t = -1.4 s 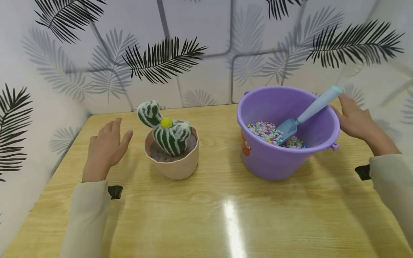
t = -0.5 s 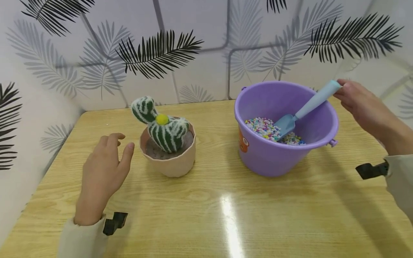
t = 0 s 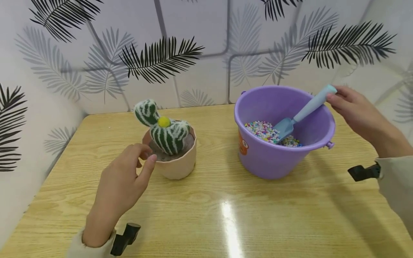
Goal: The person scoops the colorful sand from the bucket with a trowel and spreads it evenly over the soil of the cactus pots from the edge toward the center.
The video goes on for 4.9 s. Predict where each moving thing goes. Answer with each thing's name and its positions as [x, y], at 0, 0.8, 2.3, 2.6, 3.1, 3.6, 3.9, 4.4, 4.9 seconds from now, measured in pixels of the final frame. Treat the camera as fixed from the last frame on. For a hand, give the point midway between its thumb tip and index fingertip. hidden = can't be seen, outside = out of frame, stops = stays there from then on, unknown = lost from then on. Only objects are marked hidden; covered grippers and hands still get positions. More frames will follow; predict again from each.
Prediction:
light blue plastic trowel: [302, 115] [299, 114] [292, 111] [292, 109] [302, 103] [299, 103] [296, 106] [288, 110] [281, 112]
left hand: [160, 153] [207, 148] [245, 123] stops
right hand: [316, 97] [306, 92] [294, 85] [295, 84] [307, 76] [302, 81] [300, 83] [294, 87] [285, 89]

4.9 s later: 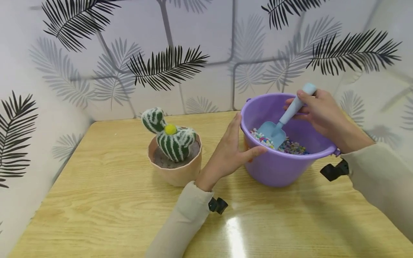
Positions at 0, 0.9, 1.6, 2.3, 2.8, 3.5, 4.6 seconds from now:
light blue plastic trowel: [286, 118] [294, 111] [296, 107] [301, 106] [300, 104] [298, 107] [310, 104]
right hand: [290, 96] [309, 90] [318, 86] [327, 86] [328, 87] [324, 86] [335, 85]

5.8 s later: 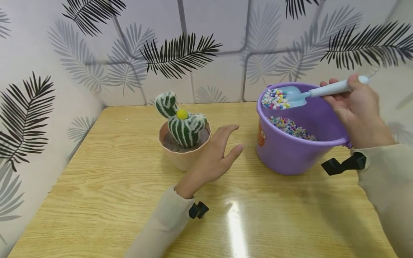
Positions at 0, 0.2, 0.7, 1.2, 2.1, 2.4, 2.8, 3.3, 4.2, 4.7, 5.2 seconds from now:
light blue plastic trowel: [313, 93] [309, 92] [296, 91] [281, 92] [262, 96] [254, 97] [248, 98] [242, 100] [236, 105] [233, 105] [232, 105]
left hand: [239, 135] [232, 138] [210, 144] [175, 137] [168, 124] [170, 127] [171, 129] [173, 132] [173, 133] unknown
right hand: [345, 77] [340, 76] [327, 74] [311, 75] [288, 78] [282, 78] [273, 79] [266, 80] [255, 83] [248, 82] [244, 80]

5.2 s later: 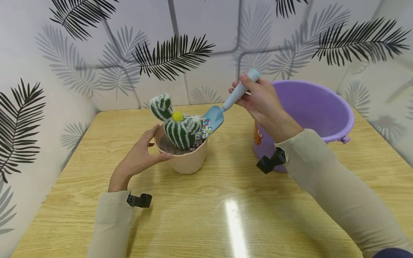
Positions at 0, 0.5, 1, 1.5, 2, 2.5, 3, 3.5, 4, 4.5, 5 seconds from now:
light blue plastic trowel: [228, 105] [230, 103] [227, 103] [227, 105] [228, 105] [235, 101] [241, 96] [264, 88] [282, 85] [302, 81] [318, 83]
right hand: [238, 80] [240, 77] [235, 78] [236, 78] [239, 78] [245, 75] [256, 71] [284, 61] [306, 58] [333, 54] [344, 56]

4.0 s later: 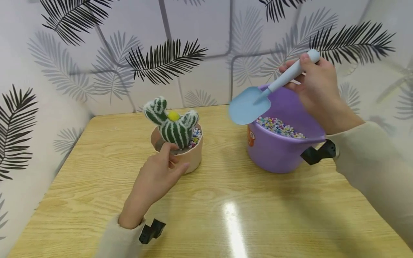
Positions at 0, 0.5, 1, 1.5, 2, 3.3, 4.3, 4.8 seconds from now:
light blue plastic trowel: [272, 87] [292, 83] [307, 85] [304, 96] [297, 102] [296, 100] [285, 102] [289, 106]
left hand: [187, 154] [206, 154] [227, 142] [238, 135] [242, 131] [254, 118] [255, 118] unknown
right hand: [294, 61] [320, 57] [332, 59] [320, 68] [307, 74] [300, 79] [295, 80] [298, 83]

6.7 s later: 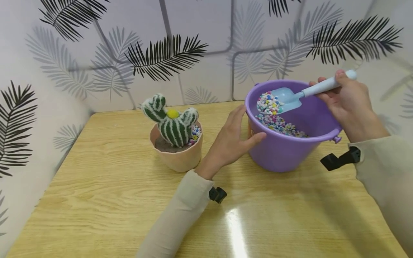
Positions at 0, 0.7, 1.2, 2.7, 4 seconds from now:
light blue plastic trowel: [306, 92] [306, 90] [300, 90] [264, 97] [254, 100]
left hand: [255, 119] [243, 127] [228, 133] [176, 142] [171, 137]
right hand: [330, 75] [337, 74] [330, 75] [289, 80] [278, 81]

